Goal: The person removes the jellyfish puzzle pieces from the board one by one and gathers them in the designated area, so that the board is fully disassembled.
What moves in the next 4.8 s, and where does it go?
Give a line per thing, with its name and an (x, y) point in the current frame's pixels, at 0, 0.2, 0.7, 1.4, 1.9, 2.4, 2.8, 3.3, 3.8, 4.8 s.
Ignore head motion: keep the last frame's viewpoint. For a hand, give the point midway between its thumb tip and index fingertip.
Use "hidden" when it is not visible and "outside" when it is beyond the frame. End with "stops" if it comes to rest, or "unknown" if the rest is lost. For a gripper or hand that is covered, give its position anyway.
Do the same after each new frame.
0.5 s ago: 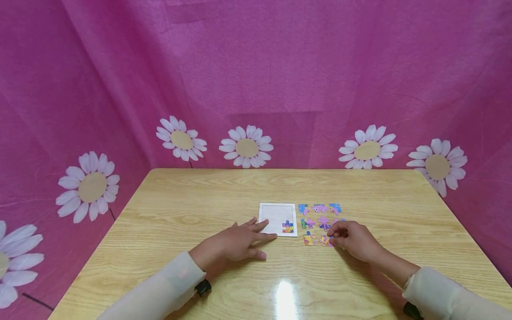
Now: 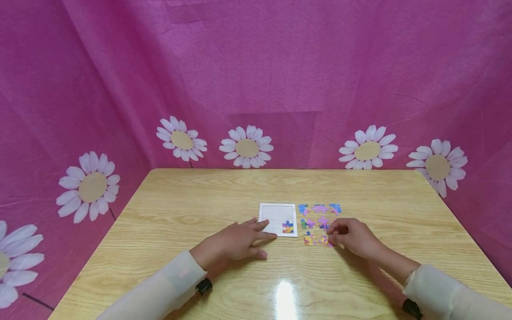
yellow and blue corner puzzle piece: (288, 228) (288, 228) (288, 228) (288, 228) (288, 226) (287, 226) (287, 226) (288, 226) (288, 226) (308, 228)
right hand: (327, 233) (323, 230) (304, 225) (291, 226) (290, 224) (288, 222) (288, 222) (288, 222) (289, 219) (309, 220)

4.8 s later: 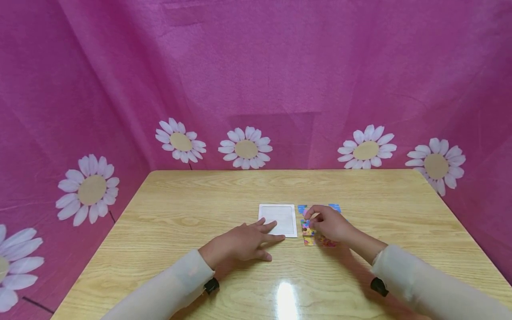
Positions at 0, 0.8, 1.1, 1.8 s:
yellow and blue corner puzzle piece: (308, 228) (338, 236) (346, 239) (345, 239)
right hand: (308, 220) (337, 227) (344, 229) (343, 231)

